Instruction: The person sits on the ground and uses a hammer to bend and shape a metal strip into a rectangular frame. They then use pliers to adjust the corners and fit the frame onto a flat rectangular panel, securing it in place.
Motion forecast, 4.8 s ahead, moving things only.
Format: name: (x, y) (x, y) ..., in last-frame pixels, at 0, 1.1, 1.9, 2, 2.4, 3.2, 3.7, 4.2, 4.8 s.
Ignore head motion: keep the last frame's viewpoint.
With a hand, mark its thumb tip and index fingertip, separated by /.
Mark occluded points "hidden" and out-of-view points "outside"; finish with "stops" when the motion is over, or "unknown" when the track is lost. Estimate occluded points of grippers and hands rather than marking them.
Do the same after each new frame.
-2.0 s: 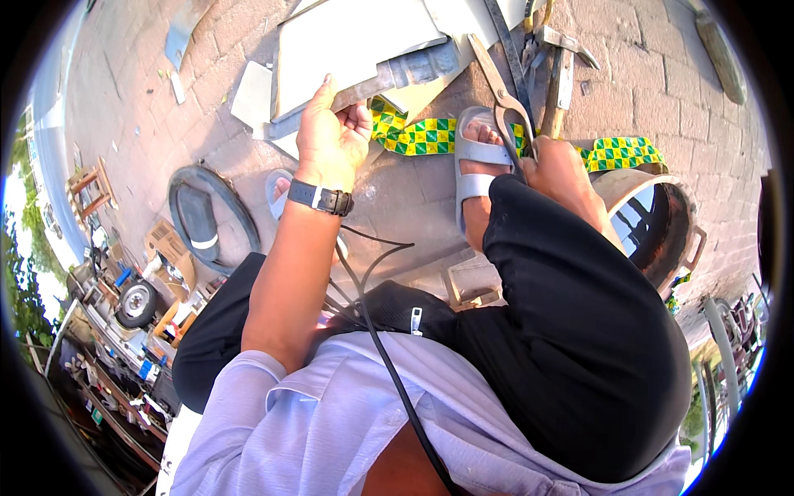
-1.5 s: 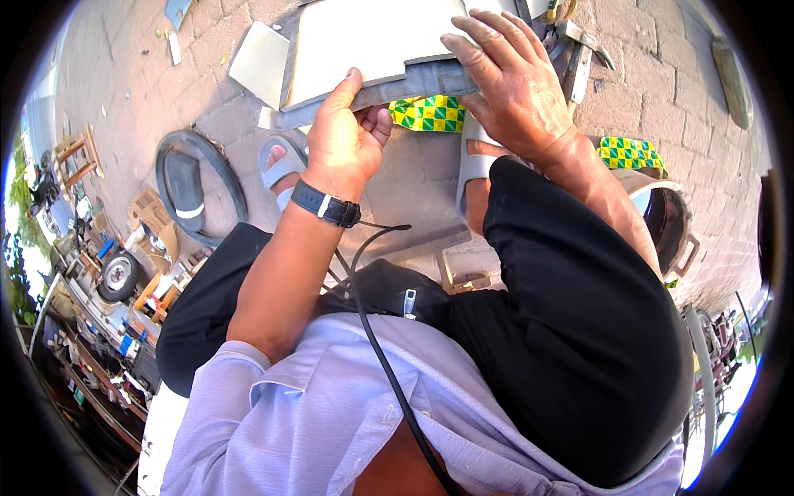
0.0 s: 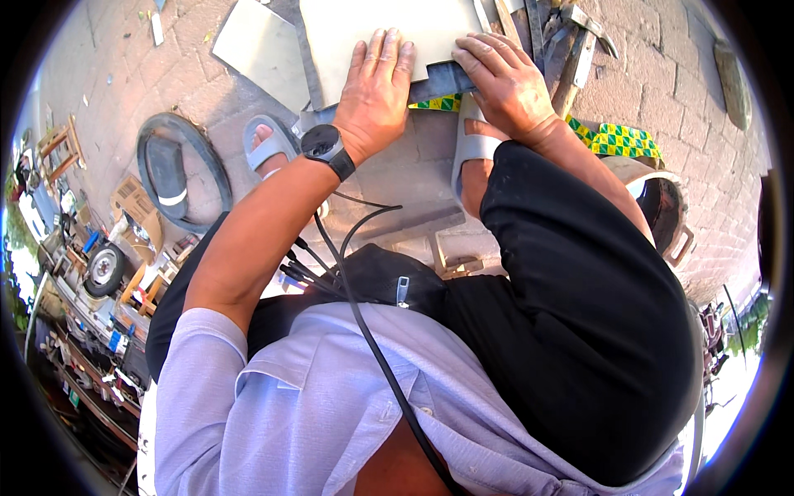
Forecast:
left hand: (399, 90)/(408, 43) (391, 95)/(407, 45) (377, 89)/(393, 45) (376, 88)/(392, 46) (376, 89)/(390, 46) (373, 86)/(393, 47) (374, 85)/(392, 48) (370, 84)/(392, 45) (363, 79)/(391, 40)

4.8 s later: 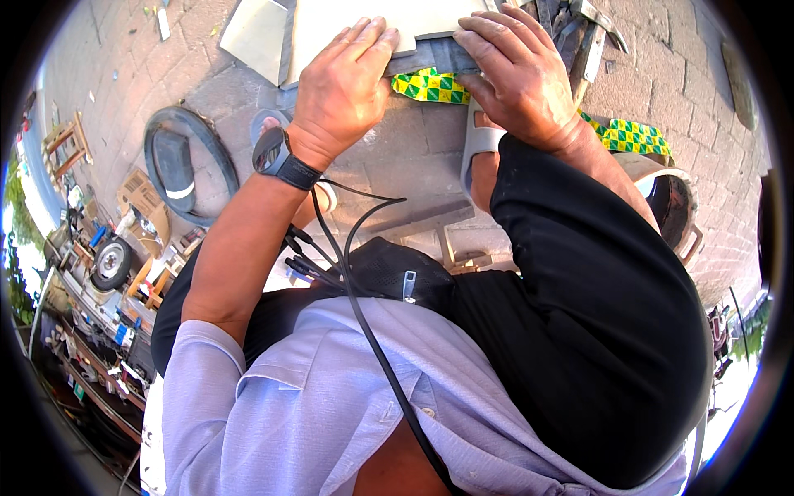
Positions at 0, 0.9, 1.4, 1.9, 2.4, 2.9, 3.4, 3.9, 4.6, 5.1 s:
white rectangular panel with folded sheet-metal frame: (397, 17) (400, 11) (397, 5) (387, 6) (375, 17) (371, 21) (365, 16) (378, 28) outside outside
left hand: (370, 71)/(397, 31) (373, 62)/(395, 22) (380, 49)/(398, 14) (390, 59)/(401, 23) (352, 73)/(357, 43) (352, 74)/(356, 47) (365, 82)/(364, 55) (369, 91)/(375, 74) (385, 60)/(385, 40) (369, 17)/(364, 0)
right hand: (477, 75)/(465, 34) (490, 73)/(483, 8) (451, 47)/(445, 24) (430, 50)/(438, 34) (423, 55)/(433, 40) (412, 63)/(420, 42) (418, 70)/(420, 50) (426, 81)/(431, 72) (442, 43)/(435, 19) outside

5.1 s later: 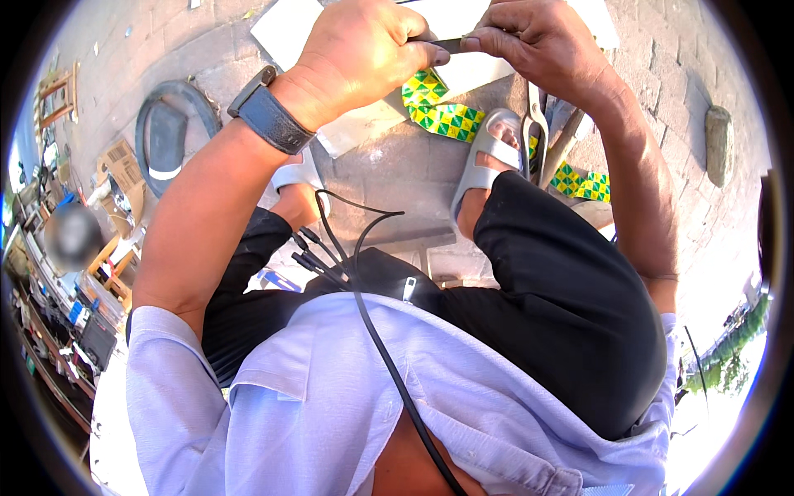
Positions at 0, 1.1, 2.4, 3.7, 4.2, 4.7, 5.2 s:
white rectangular panel with folded sheet-metal frame: (447, 22) outside outside outside outside outside outside
left hand: (440, 59)/(436, 41) outside outside outside outside outside outside
right hand: (480, 33)/(499, 37) outside outside outside outside outside outside

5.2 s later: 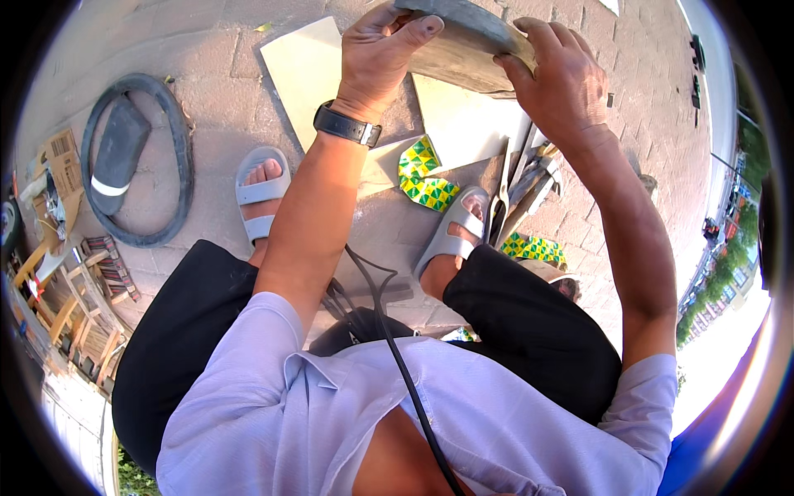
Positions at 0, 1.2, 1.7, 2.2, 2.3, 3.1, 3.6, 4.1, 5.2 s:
white rectangular panel with folded sheet-metal frame: (465, 50) (443, 40) (440, 45) (435, 47) (438, 47) (434, 45) (443, 41) (456, 47) (471, 60)
left hand: (429, 27)/(428, 13) (452, 14)/outside (450, 17)/outside (441, 11)/outside (436, 13)/outside (434, 11)/outside (434, 12)/outside (427, 18)/(425, 4) (459, 41)/(468, 32)
right hand: (511, 57)/(522, 30) (468, 18)/outside (467, 16)/(465, 1) (462, 17)/(471, 11) (458, 17)/(468, 11) (452, 14)/(471, 15) (484, 31)/(491, 16) (493, 38)/(500, 34) (493, 54)/(494, 46)

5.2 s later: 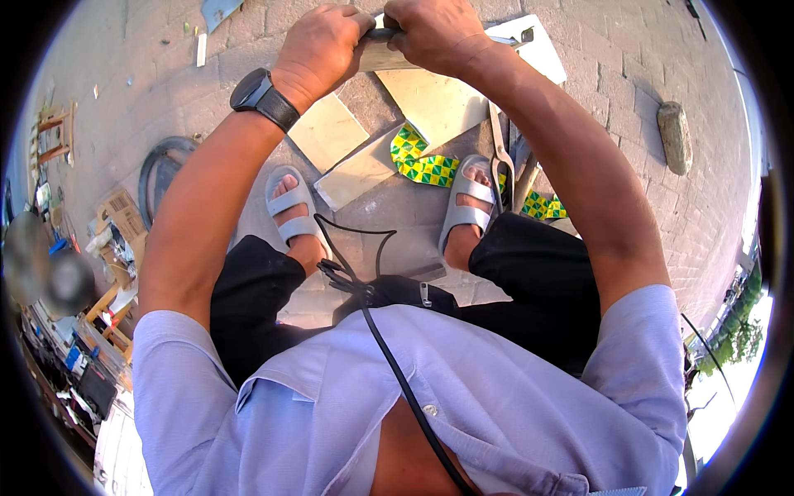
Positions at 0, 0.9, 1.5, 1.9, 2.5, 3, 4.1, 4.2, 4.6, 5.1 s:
white rectangular panel with folded sheet-metal frame: (382, 47) (409, 61) (405, 80) (405, 90) (419, 103) (417, 106) (408, 44) (406, 46) (408, 53) (411, 54)
left hand: (363, 38)/(368, 27) (359, 68)/(367, 53) (361, 102)/(374, 84) (363, 132)/(374, 110) (365, 152)/(373, 136) (369, 161)/(373, 133) (368, 50)/(363, 41) (369, 51)/(363, 43) (366, 63)/(376, 46) (376, 61)/(387, 42)
right hand: (398, 33)/(397, 26) (444, 48)/(447, 50) (455, 95)/(448, 81) (474, 128)/(457, 108) (526, 137)/(508, 112) (515, 143)/(498, 119) (460, 48)/(459, 33) (456, 51)/(455, 31) (452, 62)/(450, 45) (453, 55)/(463, 53)

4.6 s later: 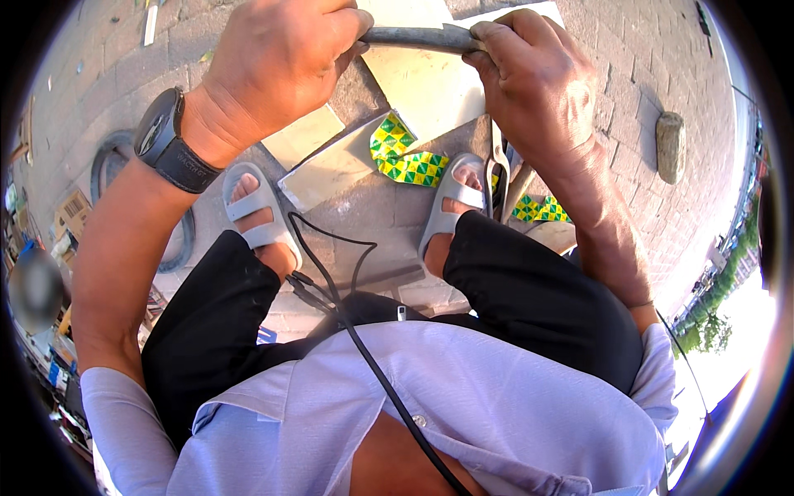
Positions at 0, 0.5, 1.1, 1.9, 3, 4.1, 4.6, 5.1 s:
white rectangular panel with folded sheet-metal frame: (419, 37) (423, 39) (451, 38) (460, 30) (430, 34) (393, 77) (470, 57) (469, 82)
left hand: (356, 45)/(374, 23) (371, 43)/(392, 19) (445, 37)/(447, 20) (440, 20)/(446, 3) outside (367, 28)/(355, 34) (450, 61)/(442, 40) (453, 104)/(456, 90)
right hand: (476, 56)/(479, 33) (482, 48)/(495, 47) (482, 35)/(491, 36) (494, 20)/(501, 16) outside (433, 111)/(432, 105) (482, 82)/(499, 61) (508, 120)/(513, 104)

